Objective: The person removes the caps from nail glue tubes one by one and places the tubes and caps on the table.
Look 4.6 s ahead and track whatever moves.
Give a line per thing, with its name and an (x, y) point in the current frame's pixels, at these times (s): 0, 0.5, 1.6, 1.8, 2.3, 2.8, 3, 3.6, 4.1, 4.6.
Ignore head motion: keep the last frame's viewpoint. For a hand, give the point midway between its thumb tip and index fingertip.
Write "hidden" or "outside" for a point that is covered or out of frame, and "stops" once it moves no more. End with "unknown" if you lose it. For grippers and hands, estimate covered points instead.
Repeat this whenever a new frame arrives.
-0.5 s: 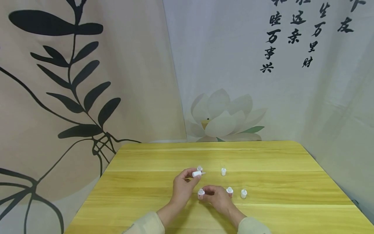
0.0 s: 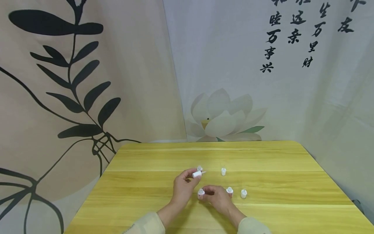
white glue cap with brush: (197, 174) (197, 174) (196, 175) (196, 175) (196, 174) (194, 168) (193, 167) (191, 163) (186, 159) (180, 157)
left hand: (196, 174) (196, 174) (196, 174) (196, 175) (196, 174) (194, 168) (194, 166) (190, 163) (185, 158) (179, 156)

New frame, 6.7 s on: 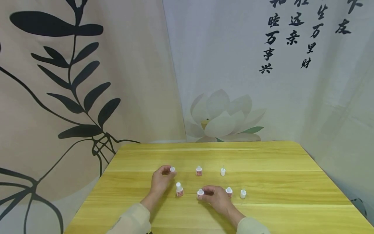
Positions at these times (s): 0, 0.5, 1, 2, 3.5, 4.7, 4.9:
white glue cap with brush: (172, 170) (173, 172) (175, 174) (177, 176) stops
left hand: (171, 171) (172, 173) (173, 175) (174, 178) (166, 179) (177, 189) (178, 190)

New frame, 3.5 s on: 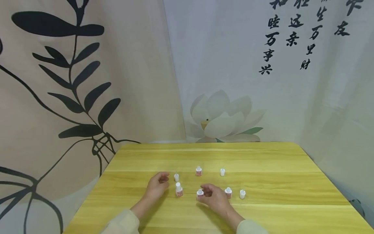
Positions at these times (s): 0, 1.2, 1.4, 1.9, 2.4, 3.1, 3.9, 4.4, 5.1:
left hand: (166, 179) (177, 189) stops
right hand: (195, 192) (181, 175) (177, 177) (175, 179) (174, 183) (174, 184) stops

